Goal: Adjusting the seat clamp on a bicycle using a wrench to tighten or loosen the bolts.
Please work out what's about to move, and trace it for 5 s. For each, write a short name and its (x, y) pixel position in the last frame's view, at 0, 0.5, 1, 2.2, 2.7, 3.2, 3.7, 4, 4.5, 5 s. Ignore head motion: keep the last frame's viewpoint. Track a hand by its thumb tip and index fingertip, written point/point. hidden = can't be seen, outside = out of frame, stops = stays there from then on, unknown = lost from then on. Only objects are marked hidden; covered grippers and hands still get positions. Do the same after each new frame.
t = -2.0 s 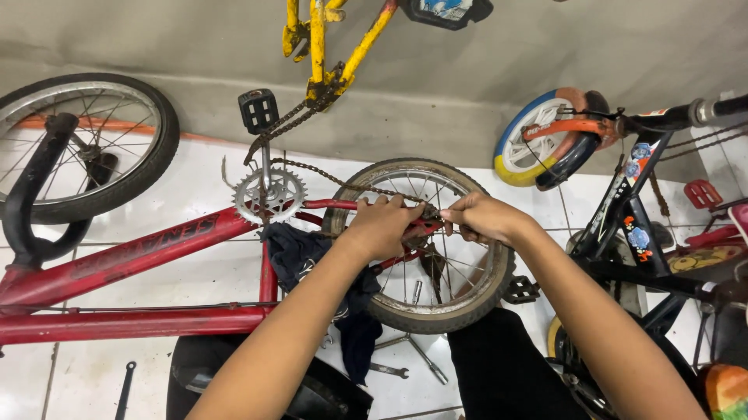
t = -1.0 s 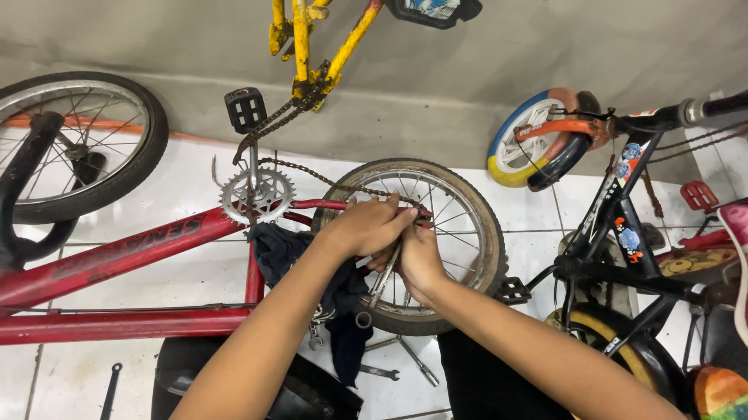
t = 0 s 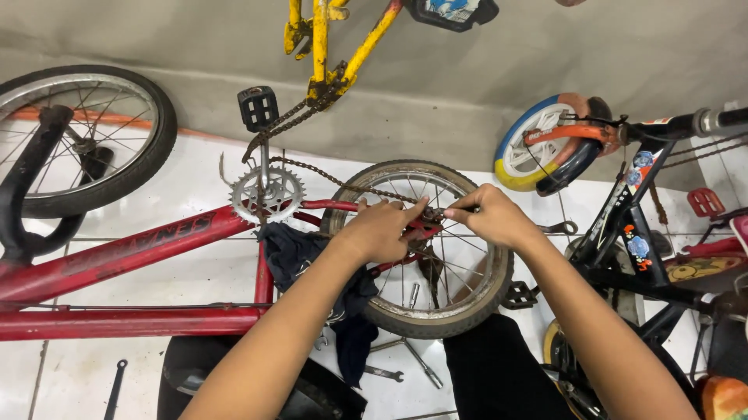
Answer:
silver ring wrench: (510, 222) (499, 224) (496, 229) (447, 293) (399, 282) (453, 254) (505, 227) (503, 226) (498, 229) (490, 249)
left hand: (400, 239)/(424, 200) (401, 239)/(420, 211) (404, 239)/(418, 210) (412, 231)/(406, 207) (426, 217)/(405, 213) (418, 237)/(409, 208) (392, 255)/(426, 207) (395, 257)/(421, 211) (395, 257)/(419, 216) (398, 255)/(417, 221)
right hand: (454, 215)/(449, 212) (452, 216)/(446, 221) (450, 217)/(441, 220) (432, 223)/(424, 245) (422, 215)/(400, 226) (451, 214)/(446, 218) (452, 222)/(447, 223) (454, 220)/(448, 227) (453, 217)/(462, 235) (451, 223)/(463, 248)

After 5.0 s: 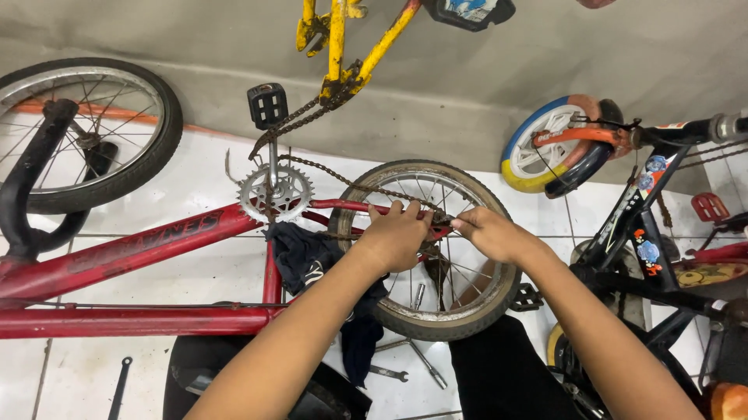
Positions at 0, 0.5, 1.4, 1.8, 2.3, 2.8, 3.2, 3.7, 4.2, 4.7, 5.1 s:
silver ring wrench: (497, 249) (489, 268) (450, 225) (396, 201) (396, 216) (401, 219) (401, 221) (405, 219) (412, 205) stops
left hand: (404, 254)/(424, 219) (403, 252)/(425, 217) (447, 295)/(448, 211) (387, 219)/(377, 218) (378, 258)/(385, 228) (378, 256)/(388, 231) (375, 255)/(387, 231) (381, 255)/(388, 232) (395, 250)/(399, 213) (398, 246)/(399, 218) (395, 238)/(398, 216)
right hand: (458, 222)/(470, 248) (448, 227)/(457, 254) (469, 200)/(447, 215) (446, 266)/(457, 233) (439, 281)/(445, 260) (462, 277)/(470, 261) (466, 272)/(475, 254) (462, 267)/(457, 228) (463, 221)/(457, 217) (452, 216)/(452, 216) (441, 273)/(452, 219)

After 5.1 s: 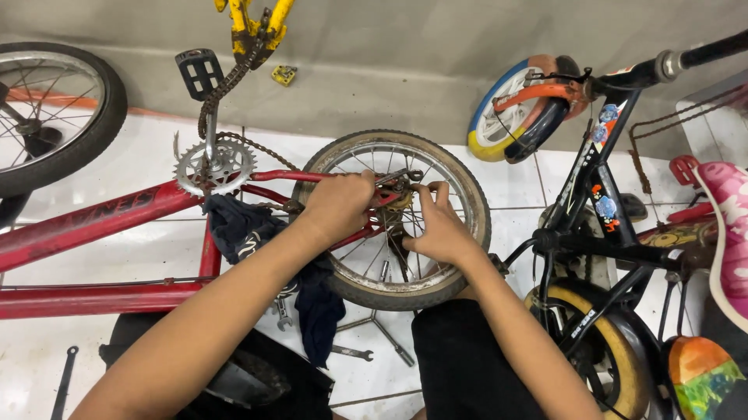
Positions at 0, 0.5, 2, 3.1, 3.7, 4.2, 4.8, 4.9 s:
silver ring wrench: (378, 181) (381, 188) (383, 194) (383, 192) (382, 198) stops
red bicycle frame: (124, 211) (122, 212) (122, 210) (126, 206) (123, 214) (113, 218) stops
left hand: (358, 211)/(361, 190) (356, 203)/(363, 191) (361, 212)/(366, 196) (359, 214)/(364, 197) (354, 221)/(362, 202) stops
right hand: (406, 243)/(416, 190) (420, 223)/(414, 202) (424, 247)/(438, 204) (463, 218)/(472, 223) (471, 234)/(472, 231) (461, 231)/(492, 210) (410, 247)/(417, 206) (413, 245)/(414, 206)

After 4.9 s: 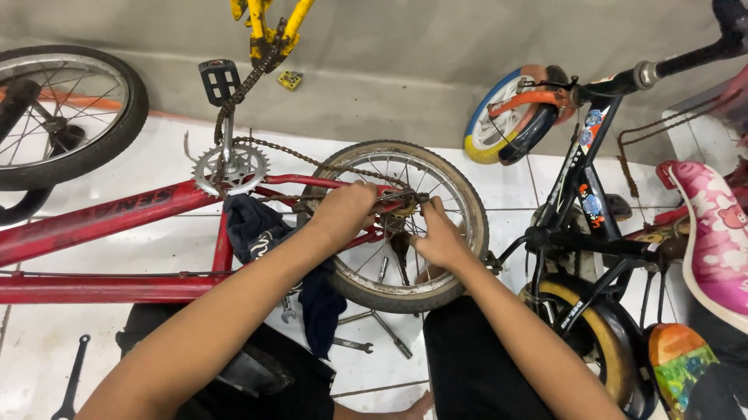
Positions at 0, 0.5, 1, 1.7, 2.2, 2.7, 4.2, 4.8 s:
silver ring wrench: (383, 197) (385, 187) (385, 185) (386, 183) (386, 187) (394, 178) (391, 193) (392, 191)
left hand: (365, 219)/(366, 200) (367, 220)/(367, 200) (366, 222)/(364, 196) (365, 223)/(368, 191) (366, 222)/(370, 194) (393, 211)/(384, 196) (354, 216)/(375, 195) (358, 211)/(378, 192)
right hand: (416, 241)/(417, 204) (418, 239)/(417, 200) (417, 218)/(415, 198) (427, 210)/(417, 206) (420, 213)/(417, 197) (412, 210)/(428, 193) (422, 244)/(437, 210) (434, 265)/(447, 252)

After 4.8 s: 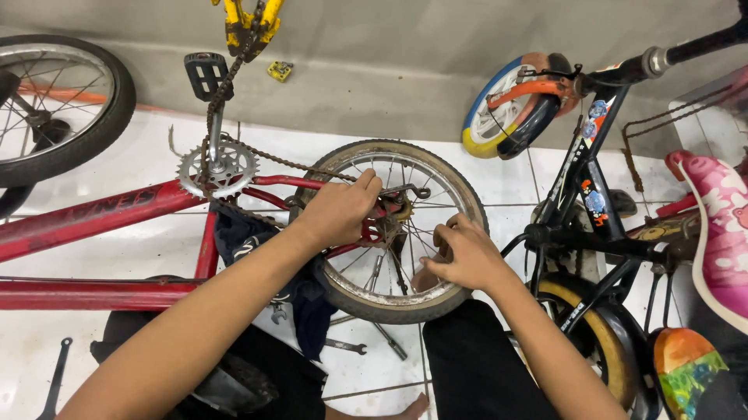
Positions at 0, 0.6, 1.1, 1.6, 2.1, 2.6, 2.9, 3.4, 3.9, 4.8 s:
silver ring wrench: (385, 191) (385, 193) (383, 192) (380, 192) (385, 193) (389, 195) (393, 191) hidden hidden (399, 202)
small spoked wheel with dusty tire and sprocket: (395, 231) (430, 243) (430, 239) (451, 221) (454, 216) (445, 233) (451, 231) (451, 227) (461, 229) (458, 213)
left hand: (350, 212)/(370, 192) (349, 214)/(367, 190) (358, 219)/(367, 192) (361, 216)/(369, 195) (375, 221)/(372, 198) (391, 227)/(376, 203) (392, 212)/(377, 201) (388, 254)/(386, 220) (390, 253)/(388, 221) (379, 240)/(387, 208)
right hand: (428, 266)/(442, 252) (459, 276)/(482, 269) (453, 273)/(477, 264) (471, 239)/(495, 236) (476, 235)/(499, 225) (476, 247)/(492, 249) (483, 234)/(494, 236) (478, 205)/(482, 208) (489, 270)/(512, 217) (542, 242)/(516, 216)

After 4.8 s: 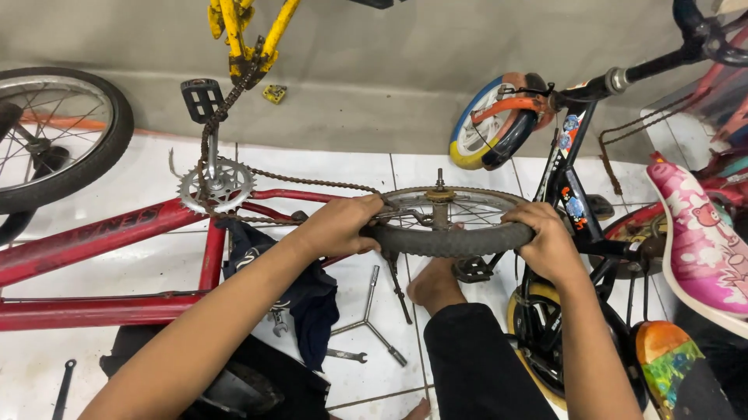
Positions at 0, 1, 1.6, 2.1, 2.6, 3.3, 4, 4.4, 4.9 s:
silver ring wrench: (390, 213) (392, 227) (403, 244) (400, 242) (401, 240) (409, 244) (404, 220) (397, 203) (382, 174)
small spoked wheel with dusty tire and sprocket: (448, 222) (452, 218) (453, 220) (455, 216) (461, 206) (467, 193) (460, 228) (417, 208) (392, 184)
left hand: (373, 251)/(379, 219) (381, 242)/(380, 228) (394, 249)/(391, 236) (390, 241)/(389, 233) (394, 242)/(391, 232) (393, 241)/(397, 237) (413, 241)/(389, 233) (408, 278)/(390, 218) (388, 197)/(380, 196)
right hand: (529, 246)/(503, 222) (529, 236)/(505, 215) (511, 247)/(524, 203) (489, 251)/(479, 228) (507, 226)/(490, 208) (519, 185)/(505, 171) (494, 198)/(488, 195) (443, 166)/(427, 157) (410, 256)/(423, 191)

